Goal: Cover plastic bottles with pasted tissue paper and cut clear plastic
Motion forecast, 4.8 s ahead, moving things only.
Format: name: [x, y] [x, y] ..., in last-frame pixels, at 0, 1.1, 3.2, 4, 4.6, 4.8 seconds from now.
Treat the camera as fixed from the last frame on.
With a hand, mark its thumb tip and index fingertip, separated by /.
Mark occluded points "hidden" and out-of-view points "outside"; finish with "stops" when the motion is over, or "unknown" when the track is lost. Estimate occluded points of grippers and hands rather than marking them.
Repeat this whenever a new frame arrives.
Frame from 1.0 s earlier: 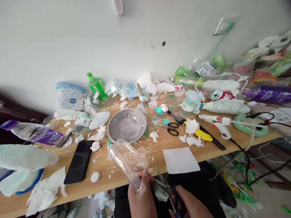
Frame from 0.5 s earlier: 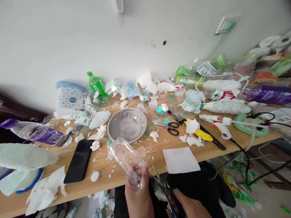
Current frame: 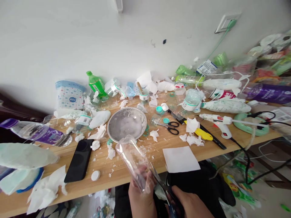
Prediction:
clear plastic bottle section: [134, 163] [138, 162] [147, 173] [146, 171] [148, 172] [148, 171]
large blue-handled scissors: hidden [169, 192] [178, 199] stops
left hand: [150, 169]/[144, 168] [154, 170]/[148, 169] [171, 180]/[167, 180] [167, 176]/[163, 177] stops

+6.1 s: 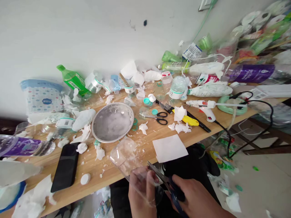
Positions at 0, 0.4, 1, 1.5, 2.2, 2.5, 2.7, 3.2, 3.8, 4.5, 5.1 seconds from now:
clear plastic bottle section: [133, 170] [140, 174] [138, 174] [133, 169] [142, 172] [142, 173] [142, 174] [143, 172] [144, 172] [140, 170] [142, 177]
large blue-handled scissors: [168, 185] [172, 188] [177, 185] [174, 191] [170, 191] [169, 190] [169, 189] [169, 188] [175, 186] [183, 191] [182, 196]
left hand: [152, 170]/[149, 171] [158, 174]/[156, 177] [157, 172]/[156, 175] [154, 170]/[151, 175] [158, 175]/[155, 179] [160, 177]/[156, 181] [159, 178]/[154, 179] [158, 176]/[154, 176] [157, 177]/[155, 177] [139, 173]/[140, 161] [139, 173]/[145, 162]
right hand: [176, 199]/[172, 195] [178, 204]/[171, 194] [179, 203]/[175, 192] [182, 213]/[173, 199] [177, 209]/[169, 198] [174, 207]/[168, 198] [175, 207]/[169, 200] [177, 202]/[174, 199] [168, 185]/[173, 193] [177, 203]/[182, 203] [174, 205]/[186, 210]

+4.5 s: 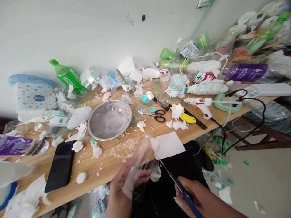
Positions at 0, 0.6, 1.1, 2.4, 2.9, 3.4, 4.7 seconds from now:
clear plastic bottle section: [138, 168] [140, 174] [144, 178] [149, 179] [146, 175] [119, 160] [131, 155]
large blue-handled scissors: [180, 187] [179, 192] [180, 192] [182, 194] [180, 192] [167, 197] [165, 187]
left hand: [137, 170]/[137, 158] [137, 170]/[143, 160] [139, 173]/[148, 166] [145, 180]/[144, 161] [138, 180]/[136, 165] [130, 162]/[117, 152] [141, 160]/[126, 148]
right hand: [174, 198]/[178, 198] [171, 201]/[182, 205] [171, 202]/[182, 204] [167, 197]/[184, 203] [170, 199]/[184, 203] outside/[168, 205] [168, 199]/[170, 200]

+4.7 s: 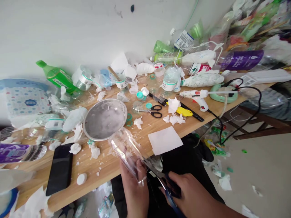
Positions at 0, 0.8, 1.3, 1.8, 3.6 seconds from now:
clear plastic bottle section: [128, 154] [131, 160] [135, 162] [140, 165] hidden
large blue-handled scissors: [165, 181] [166, 183] [166, 183] [165, 181] [149, 170]
left hand: [139, 158]/[123, 147] [142, 165]/[125, 153] [144, 166]/[128, 156] [148, 169]/[131, 156] unknown
right hand: [168, 192]/[170, 193] [173, 198]/[171, 194] [173, 196]/[172, 194] [173, 193]/[172, 191] [149, 176]/[150, 179]

